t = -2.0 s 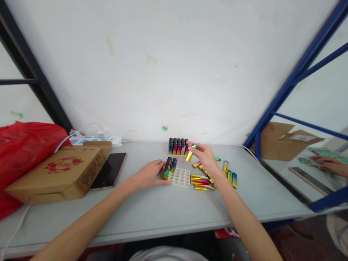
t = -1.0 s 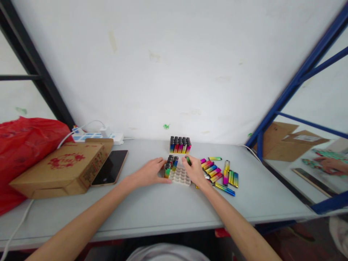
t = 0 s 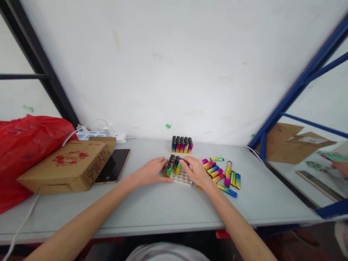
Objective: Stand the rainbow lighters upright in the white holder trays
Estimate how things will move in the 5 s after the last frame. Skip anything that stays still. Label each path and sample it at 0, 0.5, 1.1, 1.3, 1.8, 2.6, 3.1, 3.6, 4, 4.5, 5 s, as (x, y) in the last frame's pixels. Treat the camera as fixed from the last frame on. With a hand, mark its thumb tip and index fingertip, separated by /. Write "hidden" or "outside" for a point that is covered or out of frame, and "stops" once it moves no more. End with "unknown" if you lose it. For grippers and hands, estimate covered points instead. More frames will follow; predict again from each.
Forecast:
magenta and gold lighter: (228, 173) (228, 173) (228, 173) (228, 173) (228, 173) (231, 176) (229, 176) (224, 161) (206, 156) (192, 159) (191, 159)
right hand: (180, 161)/(180, 166) (176, 167)/(177, 171) (209, 152)/(209, 158) (222, 161)/(222, 161) (224, 180)/(223, 168) (227, 183)/(222, 170) (226, 180)/(221, 174) (221, 161)/(218, 160) (202, 154)/(200, 155) (184, 155)/(190, 166) (185, 158)/(187, 164)

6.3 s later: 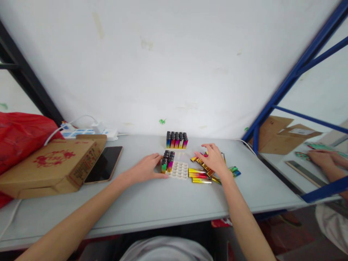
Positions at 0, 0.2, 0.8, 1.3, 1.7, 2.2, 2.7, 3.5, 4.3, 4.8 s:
magenta and gold lighter: (195, 158) (197, 157) (198, 145) (192, 151) (194, 152) (191, 157) (181, 167) (170, 169) (165, 168) (166, 168)
green and gold lighter: (214, 153) (214, 153) (214, 153) (214, 153) (214, 153) (214, 153) (214, 153) (214, 153) (213, 148) (190, 141)
right hand: (196, 153)/(201, 147) (191, 160)/(197, 151) (193, 148)/(195, 140) (191, 148)/(193, 142) (192, 145)/(191, 154) (189, 147)/(192, 163) (174, 163)/(176, 165) (170, 166)/(179, 170) (212, 151)/(210, 148) (191, 135)/(189, 139)

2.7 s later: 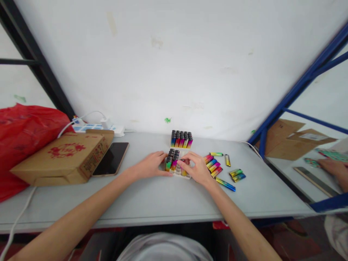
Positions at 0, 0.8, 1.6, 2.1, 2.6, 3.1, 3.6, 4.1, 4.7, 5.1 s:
magenta and gold lighter: (185, 166) (174, 167) (168, 166) stops
green and gold lighter: (216, 154) (216, 154) (218, 149) (197, 140) (192, 149) (189, 150) (183, 156) (182, 156) stops
right hand: (178, 162)/(180, 163) (174, 164)/(183, 168) (216, 151)/(215, 149) (196, 134)/(194, 138) (190, 141)/(188, 156) (188, 143)/(182, 152) (180, 152)/(183, 151) (178, 153)/(183, 153) (176, 159)/(179, 156) (202, 148)/(203, 148)

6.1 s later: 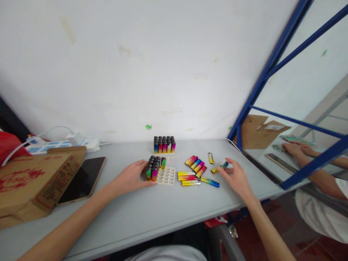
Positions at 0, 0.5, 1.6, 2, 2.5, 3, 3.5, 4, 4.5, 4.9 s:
blue and gold lighter: (223, 167) (194, 145) (176, 159) (173, 157) (165, 164) stops
magenta and gold lighter: (190, 160) (190, 160) (190, 160) hidden hidden hidden (190, 160) (190, 149) (181, 147) (177, 159)
right hand: (219, 167)/(224, 159) (193, 143)/(194, 137) (169, 155)/(176, 164) (169, 156)/(171, 163) (164, 164)/(170, 169) (174, 155)/(177, 161) (188, 164)/(195, 153) (188, 155)/(193, 139) (178, 143)/(178, 146) (174, 150)/(179, 162)

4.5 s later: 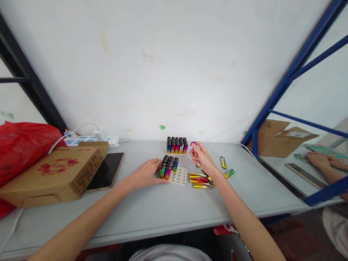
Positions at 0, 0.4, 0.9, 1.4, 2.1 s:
magenta and gold lighter: (195, 149) (189, 159) (191, 159) (184, 161) (175, 169)
right hand: (192, 144)/(191, 147) (187, 151)/(192, 163) (190, 150)/(192, 164) (182, 160)/(183, 162) (175, 168)/(177, 168)

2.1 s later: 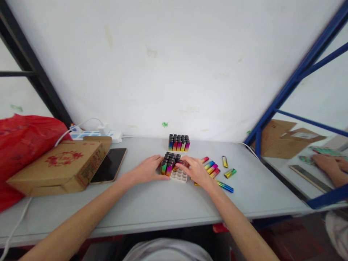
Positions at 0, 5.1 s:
magenta and gold lighter: (212, 169) (209, 153)
right hand: (176, 165)/(178, 165) (204, 158)/(206, 146)

